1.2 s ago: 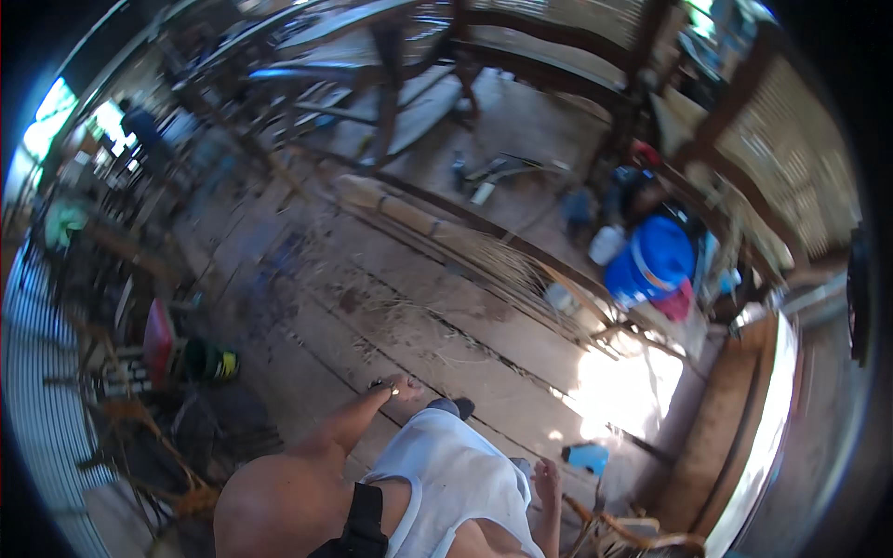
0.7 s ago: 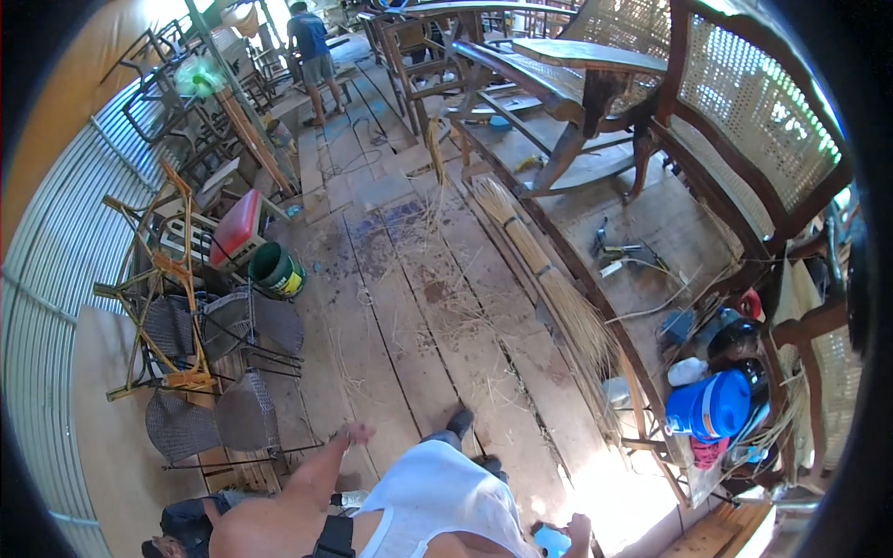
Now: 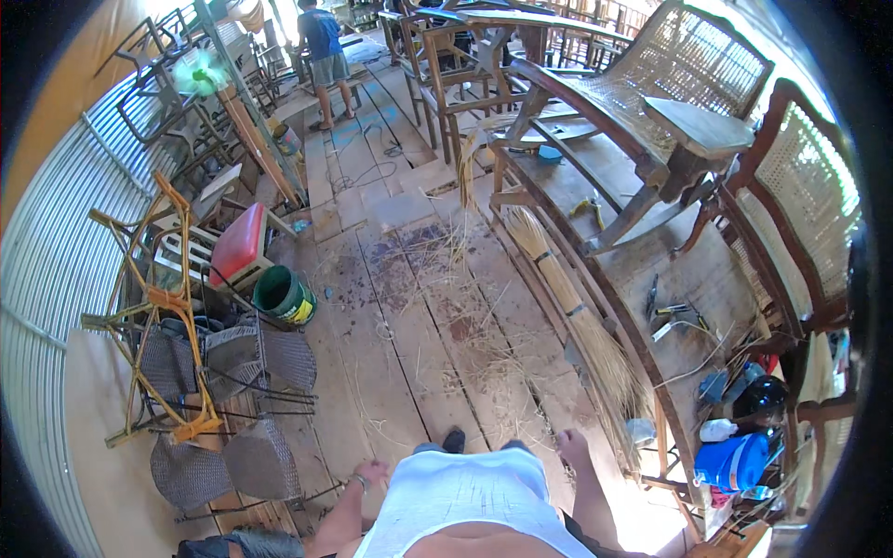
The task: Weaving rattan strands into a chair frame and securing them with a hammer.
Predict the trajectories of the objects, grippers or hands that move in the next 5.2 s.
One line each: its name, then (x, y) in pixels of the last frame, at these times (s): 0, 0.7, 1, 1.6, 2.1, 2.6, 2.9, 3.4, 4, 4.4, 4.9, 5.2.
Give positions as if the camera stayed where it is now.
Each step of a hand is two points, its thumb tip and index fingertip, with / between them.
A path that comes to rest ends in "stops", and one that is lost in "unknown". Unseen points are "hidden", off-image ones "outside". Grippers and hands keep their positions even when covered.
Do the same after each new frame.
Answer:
left hand: (387, 461)/(381, 466) (398, 400)/(389, 403) (384, 389)/(382, 381) (375, 277)/(369, 288) (438, 194)/(430, 200) (474, 153)/(461, 151) (479, 153)/(468, 151) (492, 165)/(490, 168) (487, 158)/(485, 160) (486, 153)/(486, 154) stops
right hand: (561, 436)/(560, 441) (581, 392)/(579, 395) (569, 322)/(569, 330) (546, 357)/(550, 363) (532, 315)/(532, 324) (531, 309)/(526, 315) (469, 322)/(460, 333) (421, 301)/(419, 313) (447, 251)/(443, 259) (451, 253)/(448, 262) (441, 234)/(440, 243) (470, 153)/(484, 160)

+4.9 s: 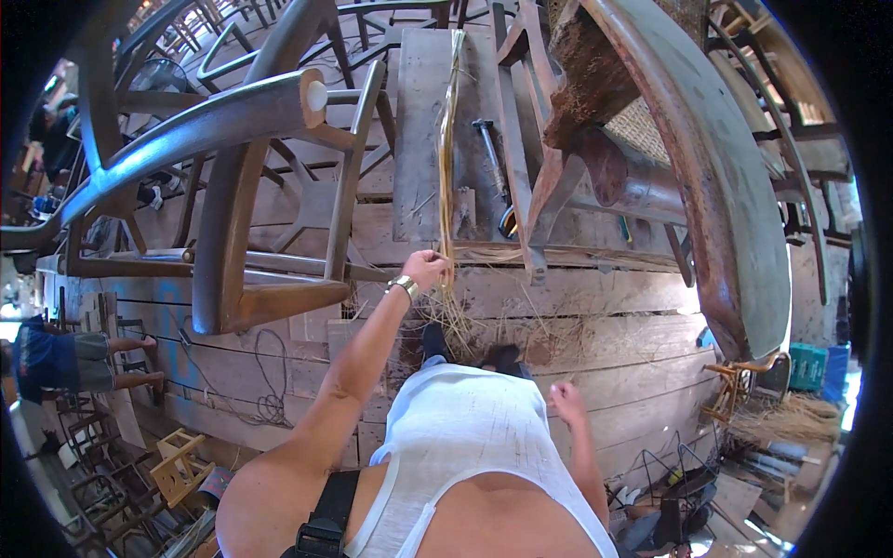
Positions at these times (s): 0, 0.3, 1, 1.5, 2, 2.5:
single thin rattan strand: hidden (472, 268) (487, 361) (393, 446) (451, 371) (429, 385)
left hand: (445, 259)/(445, 264) (473, 265)/(473, 266) (439, 279)/(442, 289) (348, 487)/(346, 488) (419, 372)/(414, 366) (343, 377)/(336, 375)
right hand: (551, 387)/(552, 388) (481, 304)/(489, 284) (556, 411)/(559, 411) (525, 353)/(530, 352) (558, 397)/(570, 362) (545, 390)/(547, 389)

